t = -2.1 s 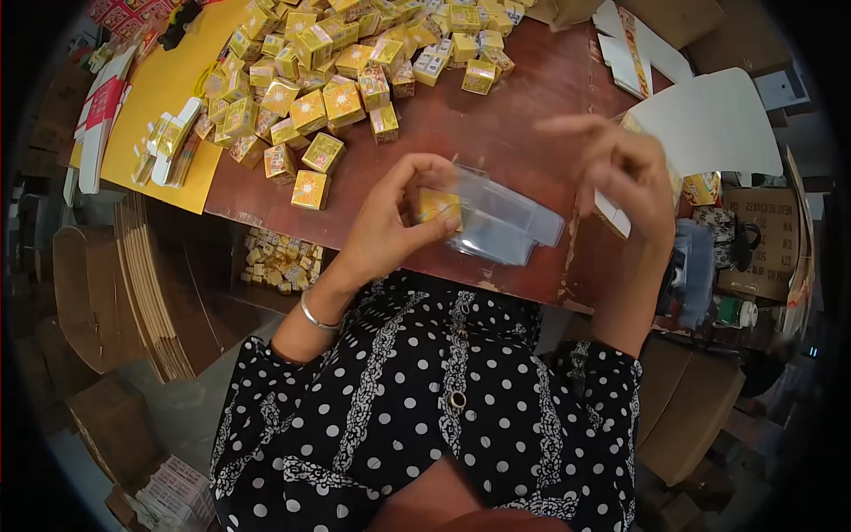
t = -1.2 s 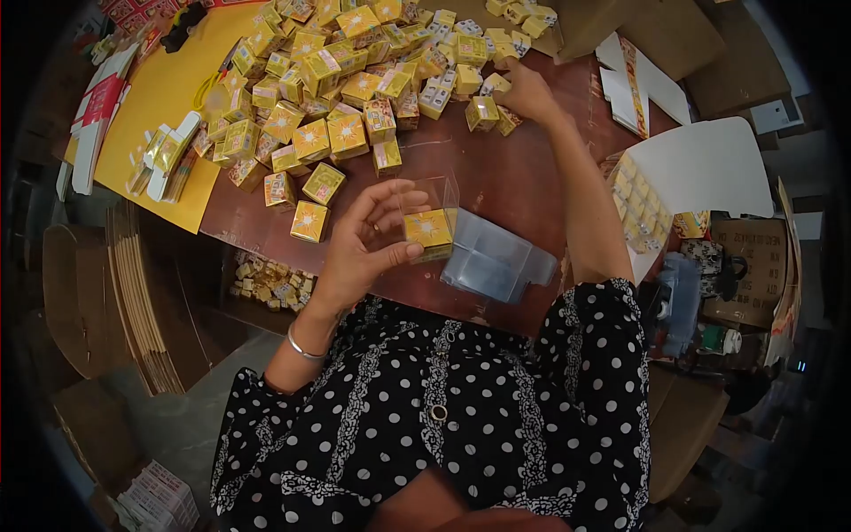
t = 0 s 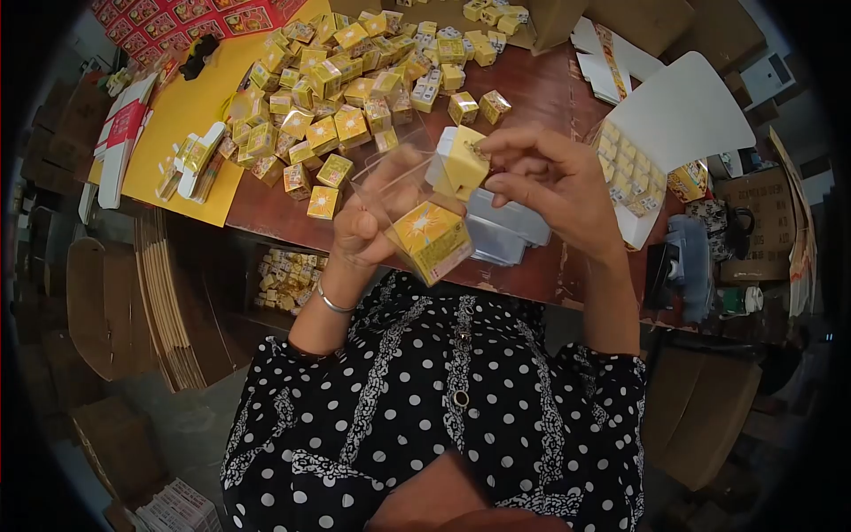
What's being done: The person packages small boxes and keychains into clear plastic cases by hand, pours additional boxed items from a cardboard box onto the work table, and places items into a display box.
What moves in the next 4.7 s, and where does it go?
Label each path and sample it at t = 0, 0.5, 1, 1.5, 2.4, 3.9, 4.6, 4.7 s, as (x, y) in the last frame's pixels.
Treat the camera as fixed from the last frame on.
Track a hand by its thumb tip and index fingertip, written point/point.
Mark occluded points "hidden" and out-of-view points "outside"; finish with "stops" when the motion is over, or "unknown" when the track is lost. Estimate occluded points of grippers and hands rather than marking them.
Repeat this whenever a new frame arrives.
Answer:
clear plastic case: (414, 215) (415, 243) (476, 207) (477, 213) (479, 225) (498, 218) (540, 249) (536, 247)
small yellow printed box: (431, 239) (423, 272) (472, 223) (473, 243) (477, 250) (496, 245) (535, 270) (531, 268)
yellow keychain with white buttons: (459, 161) (472, 203) (488, 146) (481, 199) (478, 211) (499, 206) (544, 238) (541, 236)
left hand: (358, 230)/(421, 148) (342, 241)/(436, 175) (463, 230)/(461, 162) (467, 229)/(455, 154) (481, 236)/(467, 170) (487, 226)/(486, 190) (528, 256)/(532, 223) (524, 252)/(528, 220)
right hand: (492, 192)/(483, 152) (500, 241)/(460, 176) (497, 169)/(515, 102) (484, 228)/(495, 162) (490, 221)/(497, 200) (674, 221)/(671, 213) (670, 294)/(667, 299) (672, 294)/(668, 299)

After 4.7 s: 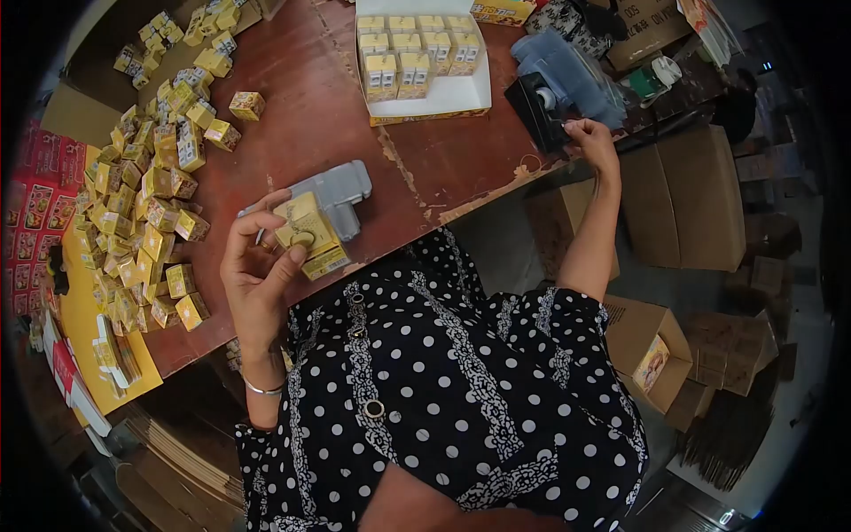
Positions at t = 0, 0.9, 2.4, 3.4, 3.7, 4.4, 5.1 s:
clear plastic case: (312, 234) (320, 211) (320, 213) (369, 226) (363, 222) (356, 211) (330, 197)
small yellow printed box: (324, 258) (313, 255) (319, 248) (370, 222) (365, 217) (349, 208) (318, 200)
left hand: (303, 250)/(281, 219) (302, 244)/(277, 213) (313, 244)/(284, 214) (368, 263)/(354, 199) (371, 260)/(354, 197) (359, 256)/(338, 193) (318, 238)/(278, 200)
right hand: (565, 122)/(565, 129) (595, 124)/(594, 124) (319, 207)/(303, 195) (569, 121)/(569, 127) (565, 126)/(567, 134) (576, 139)/(572, 140) (350, 213)/(359, 132)

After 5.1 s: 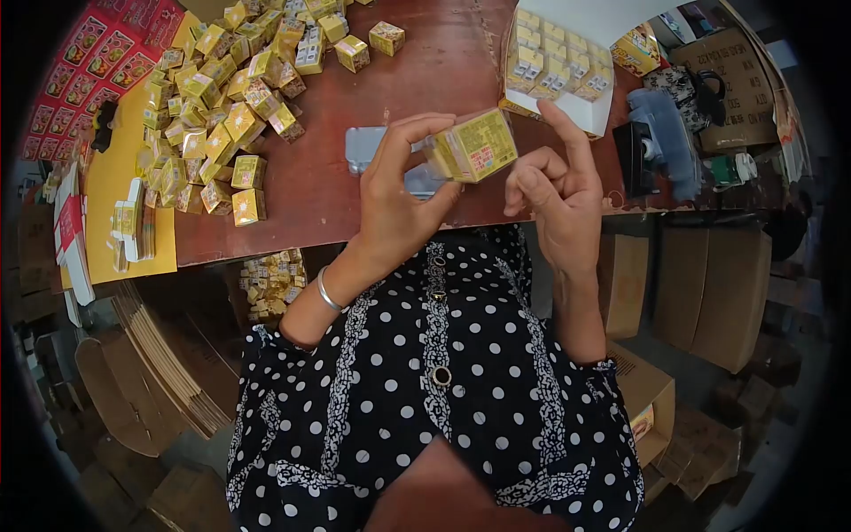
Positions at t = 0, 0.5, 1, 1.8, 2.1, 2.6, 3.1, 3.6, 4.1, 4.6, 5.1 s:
clear plastic case: (472, 149) (472, 147) (490, 158) (534, 188) (593, 110) (575, 91) stops
small yellow printed box: (481, 144) (482, 142) (493, 151) (547, 209) (586, 121) (571, 100) hidden hidden hidden hidden hidden
yellow keychain with white buttons: (448, 158) (448, 158) (484, 161) (535, 168) (600, 102) (579, 85) (577, 79) hidden hidden hidden hidden
clear plastic case: hidden hidden hidden hidden hidden (428, 144) (440, 140) (419, 150) (403, 154) (299, 207) (267, 206)
small yellow printed box: (262, 98) (262, 98) (262, 98) (262, 98) (262, 98) (262, 98) (262, 98) (262, 98) (262, 98) (262, 98) (295, 97)
left hand: (458, 178)/(447, 125) (462, 176)/(446, 124) (487, 193)/(467, 141) (513, 196)/(555, 186) (495, 164)/(521, 92) (534, 96)/(521, 60) (414, 153)/(419, 119) (397, 142)/(400, 119) (387, 191)/(373, 147) (277, 204)/(309, 172) (225, 208)/(263, 181)
right hand: (519, 166)/(541, 105) (501, 162)/(523, 107) (488, 184)/(485, 118) (561, 151)/(527, 143) (605, 123)/(619, 97) (584, 106)/(598, 83) (593, 117)/(597, 102) (462, 165)/(442, 150) (432, 172)/(406, 142) (284, 100)/(265, 70) (296, 101)/(283, 71)

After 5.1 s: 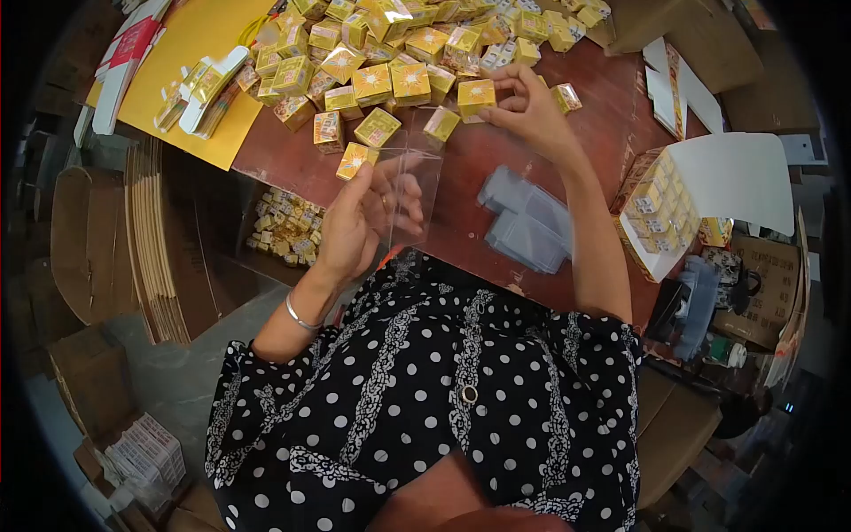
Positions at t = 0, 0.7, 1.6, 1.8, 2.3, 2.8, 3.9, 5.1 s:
clear plastic case: (404, 189) (452, 199) (474, 210) (470, 208) (513, 217) (526, 235) (541, 249) (562, 261)
small yellow printed box: (476, 100) (557, 157) (578, 164) (581, 182) (621, 169) (548, 208) (548, 233) (539, 253)
left hand: (367, 165)/(417, 164) (436, 192)/(448, 168) (467, 210)/(467, 174) (463, 207)/(463, 172) (508, 230)/(506, 176) (525, 242)/(527, 179) (542, 250)/(545, 193) (554, 277)/(583, 219)
right hand: (483, 109)/(486, 70) (571, 172)/(569, 146) (568, 181)/(589, 147) (592, 193)/(607, 159) (614, 198)/(644, 157) (570, 226)/(567, 194) (562, 243)/(571, 218) (580, 277)/(584, 247)

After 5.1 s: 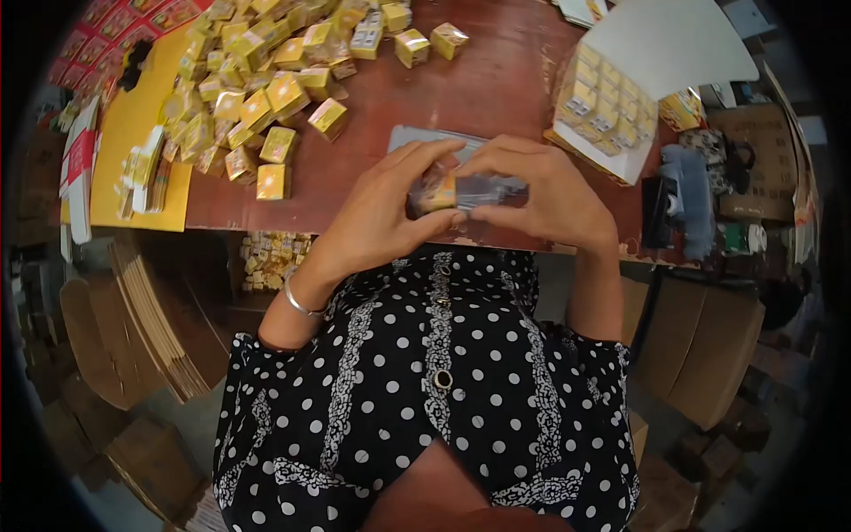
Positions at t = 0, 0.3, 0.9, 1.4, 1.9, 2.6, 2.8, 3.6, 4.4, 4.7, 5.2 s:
clear plastic case: (468, 193) (455, 205) (392, 165) (382, 140) (385, 148) (397, 176) (396, 181) (386, 182) (394, 180) (415, 171) (413, 161)
small yellow printed box: (436, 194) (440, 207) (390, 173) (379, 151) (385, 163) (396, 199) (395, 205) (385, 205) (394, 201) (411, 191) (413, 195)
yellow keychain with white buttons: hidden hidden hidden hidden (488, 51) (492, 85) (490, 81) (489, 92) (487, 90) (445, 91) (413, 133)
left hand: (456, 213)/(460, 140) (441, 224)/(460, 166) (382, 183)/(369, 136) (374, 164)/(363, 124) (378, 170)/(366, 131) (386, 205)/(374, 154) (385, 211)/(373, 161) (376, 210)/(364, 160) (388, 205)/(373, 155) (408, 197)/(394, 143) (406, 195)/(375, 116)
right hand: (490, 203)/(481, 169) (574, 92)/(568, 86) outside outside (492, 38)/(506, 37) (500, 70)/(511, 50) (488, 94)/(498, 66) (512, 101)/(518, 82) (486, 97)/(490, 71) (453, 100)/(470, 54) (437, 161)/(434, 95)

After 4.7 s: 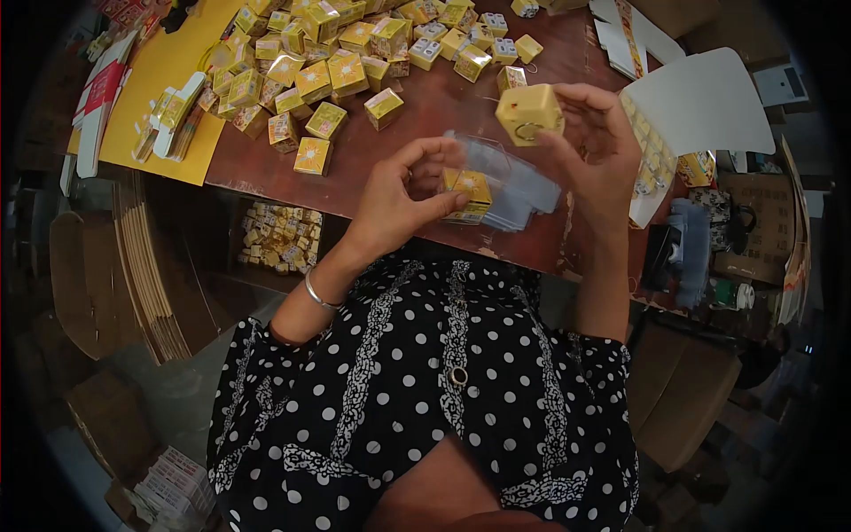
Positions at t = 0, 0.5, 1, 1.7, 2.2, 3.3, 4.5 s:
clear plastic case: (475, 177) (482, 167) (487, 189) (490, 206) (492, 211) (511, 220) (530, 204)
small yellow printed box: (467, 194) (475, 198) (484, 218) (482, 234) (484, 241) (504, 244) (523, 232)
yellow keychain with white buttons: (529, 113) (490, 142) (490, 171) (492, 190) (496, 198) (514, 206) (515, 189)
left hand: (465, 199)/(459, 146) (470, 196)/(454, 117) (482, 198)/(480, 132) (490, 217)/(489, 151) (491, 220)/(491, 152) (507, 214)/(514, 173) (514, 206)/(519, 170)
right hand: (536, 124)/(558, 88) (507, 172)/(519, 114) (499, 196)/(504, 143) (505, 197)/(516, 179) (519, 178)/(524, 175) (530, 202)/(542, 182) (711, 278)/(709, 273)

